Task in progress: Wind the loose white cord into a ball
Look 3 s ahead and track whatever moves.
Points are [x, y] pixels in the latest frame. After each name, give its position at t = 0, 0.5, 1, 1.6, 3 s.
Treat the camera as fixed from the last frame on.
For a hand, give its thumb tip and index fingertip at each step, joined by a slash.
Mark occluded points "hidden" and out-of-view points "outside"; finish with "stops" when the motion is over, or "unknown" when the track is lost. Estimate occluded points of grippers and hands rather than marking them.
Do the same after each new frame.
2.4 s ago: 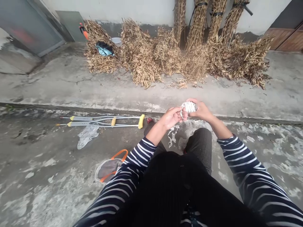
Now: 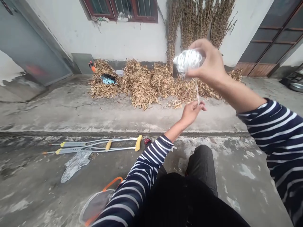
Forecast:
ball of white cord: [189, 62] [218, 64] [221, 46] [192, 83] [195, 70]
left hand: [204, 105]/[204, 107] [164, 125]/[163, 129] [203, 141]/[205, 146] [192, 102]/[191, 97] [201, 97]/[202, 102]
right hand: [188, 77]/[189, 52] [212, 72]/[222, 52] [217, 55]/[231, 33] [192, 90]/[192, 76] [195, 82]/[197, 62]

